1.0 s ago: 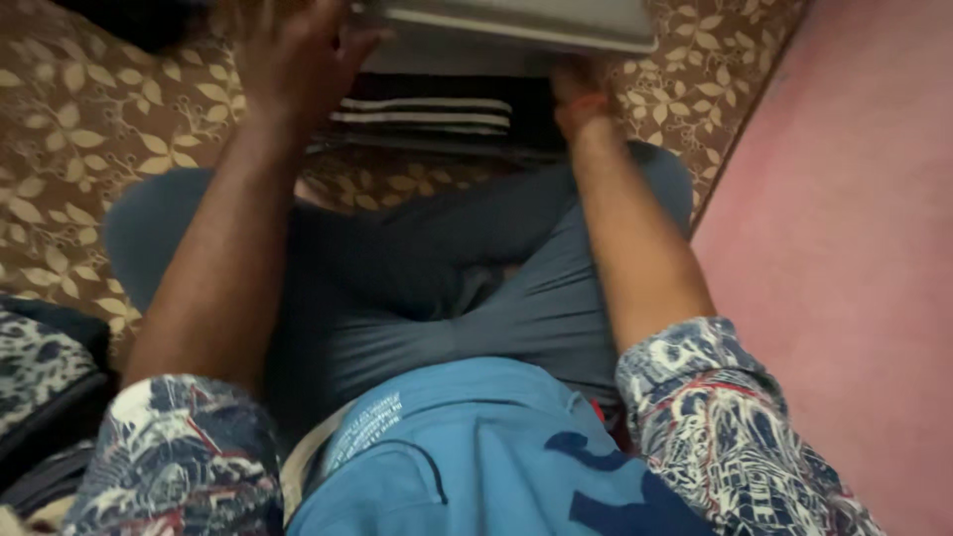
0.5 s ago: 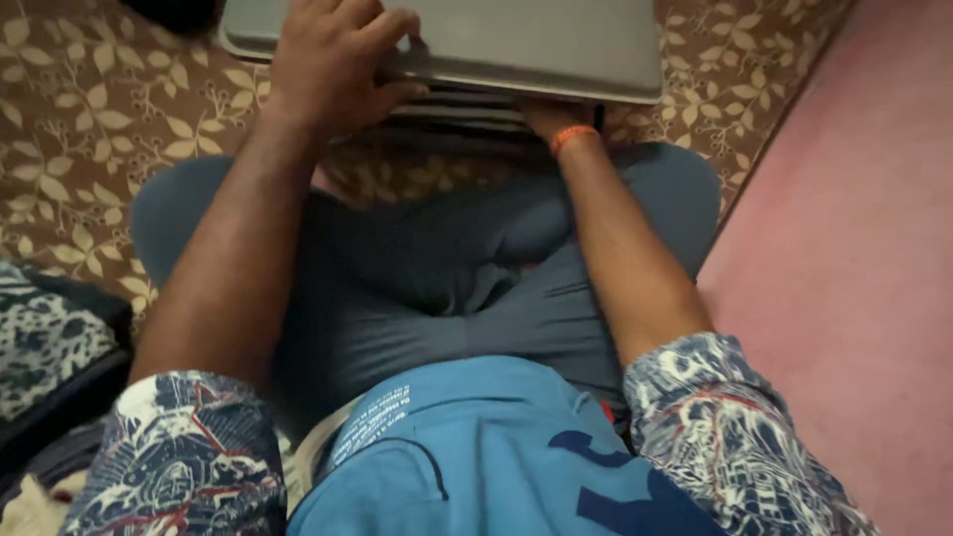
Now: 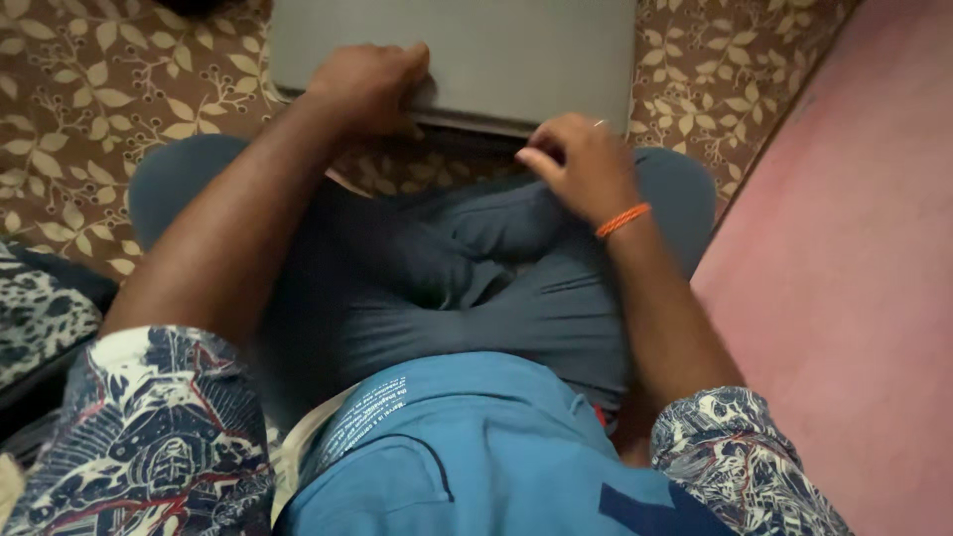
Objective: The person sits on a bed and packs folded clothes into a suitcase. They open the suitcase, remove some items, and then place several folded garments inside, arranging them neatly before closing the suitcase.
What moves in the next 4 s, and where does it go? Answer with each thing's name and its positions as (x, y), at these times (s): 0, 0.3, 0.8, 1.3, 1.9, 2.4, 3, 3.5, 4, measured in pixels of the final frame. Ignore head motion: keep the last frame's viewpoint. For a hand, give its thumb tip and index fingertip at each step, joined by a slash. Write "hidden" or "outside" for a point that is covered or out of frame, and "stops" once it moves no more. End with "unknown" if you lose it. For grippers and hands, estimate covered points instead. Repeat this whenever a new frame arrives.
gray hard-shell suitcase: (454, 63) (458, 72) (469, 42) outside (477, 31) (483, 42) (481, 16) outside outside
left hand: (414, 130)/(412, 70) (400, 127)/(409, 94) (380, 127)/(392, 95) (355, 125)/(382, 98) (359, 77)/(367, 51) unknown
right hand: (520, 164)/(538, 152) (530, 159)/(556, 139) (535, 167)/(547, 146) (545, 149)/(545, 140) (545, 128)/(542, 121) (544, 123)/(545, 100) (565, 78)/(594, 68) (587, 84)/(624, 83) (579, 72)/(600, 102)

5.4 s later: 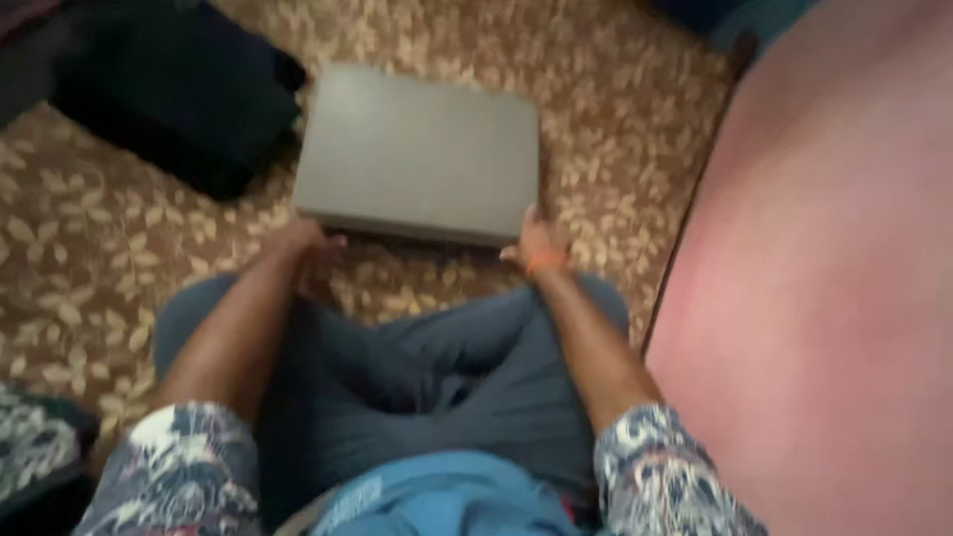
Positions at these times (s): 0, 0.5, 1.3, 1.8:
left hand: (348, 246)/(317, 252) (348, 254)/(332, 244) (331, 261)/(324, 242) (362, 199)/(354, 194)
right hand: (500, 256)/(537, 204) (469, 280)/(506, 215) (484, 226)/(531, 219) (491, 222)/(534, 219)

